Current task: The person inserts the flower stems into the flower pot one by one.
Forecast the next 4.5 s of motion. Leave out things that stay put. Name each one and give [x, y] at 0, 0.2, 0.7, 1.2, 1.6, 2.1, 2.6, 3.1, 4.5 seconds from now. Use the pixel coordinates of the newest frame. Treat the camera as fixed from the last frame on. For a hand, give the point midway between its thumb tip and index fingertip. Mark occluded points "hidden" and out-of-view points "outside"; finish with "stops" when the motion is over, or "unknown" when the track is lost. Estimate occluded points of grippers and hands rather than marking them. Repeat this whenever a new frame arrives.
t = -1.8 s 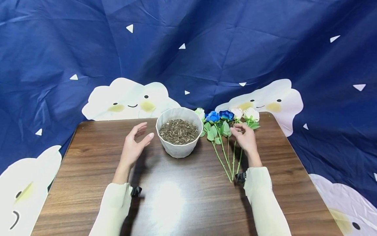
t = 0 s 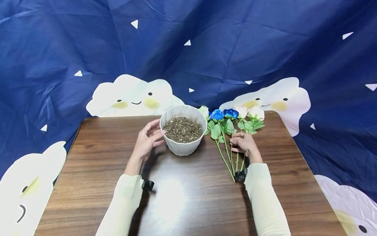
dark blue rose: [230, 129] [230, 129] [236, 122] [238, 116] [241, 110] [241, 104] [241, 95] [240, 85] [197, 80]
right hand: [236, 138] [235, 137] [236, 132] [237, 126] [237, 120] [237, 112] [234, 104] [227, 97] [193, 93]

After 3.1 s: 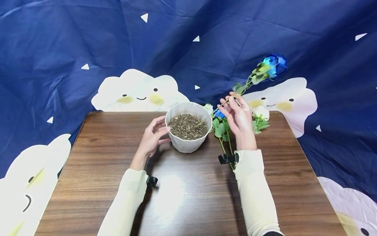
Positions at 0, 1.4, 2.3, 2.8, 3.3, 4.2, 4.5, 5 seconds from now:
dark blue rose: [249, 84] [204, 78] [192, 81] [187, 83] [190, 81] [199, 81] stops
right hand: [235, 95] [200, 90] [190, 99] [188, 103] [189, 102] [205, 101] [217, 98] [231, 105]

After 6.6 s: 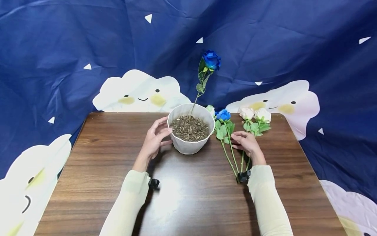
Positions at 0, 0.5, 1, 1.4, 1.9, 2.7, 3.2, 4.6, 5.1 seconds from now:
lighter blue rose: [228, 131] [228, 129] [234, 129] [239, 123] [239, 116] [239, 108] [245, 97] [223, 91] [210, 93]
right hand: [235, 135] [233, 140] [236, 138] [239, 129] [241, 123] [240, 115] [244, 103] [222, 99] [211, 102]

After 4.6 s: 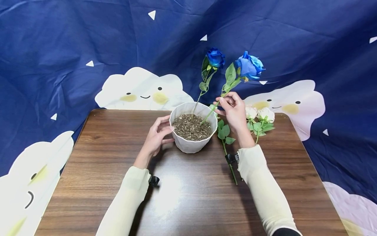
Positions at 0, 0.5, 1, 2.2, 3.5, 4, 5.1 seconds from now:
lighter blue rose: [227, 90] [214, 92] [205, 92] [192, 100] [185, 95] stops
right hand: [226, 98] [214, 101] [207, 102] [197, 109] [234, 102] [254, 112] [261, 137]

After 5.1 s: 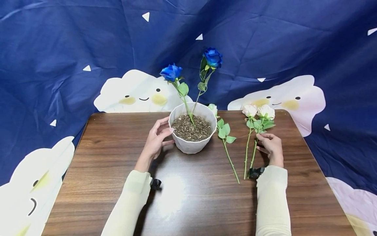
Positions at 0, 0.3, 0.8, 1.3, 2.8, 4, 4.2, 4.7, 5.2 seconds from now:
large white rose: [259, 130] [259, 129] [261, 126] [270, 117] [270, 94] [247, 76] [239, 77] [222, 79] [211, 82]
right hand: [261, 135] [258, 138] [260, 132] [269, 122] [264, 101] [240, 86] [233, 87] [218, 91] [211, 93]

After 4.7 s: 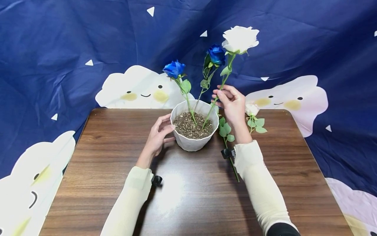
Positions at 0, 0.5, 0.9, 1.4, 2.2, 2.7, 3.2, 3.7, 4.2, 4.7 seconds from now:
large white rose: [226, 77] [215, 80] [211, 80] [204, 83] [201, 84] [199, 84] stops
right hand: [222, 89] [214, 91] [210, 93] [204, 96] [202, 99] [201, 98] [208, 96] [233, 99] [254, 107] [262, 119]

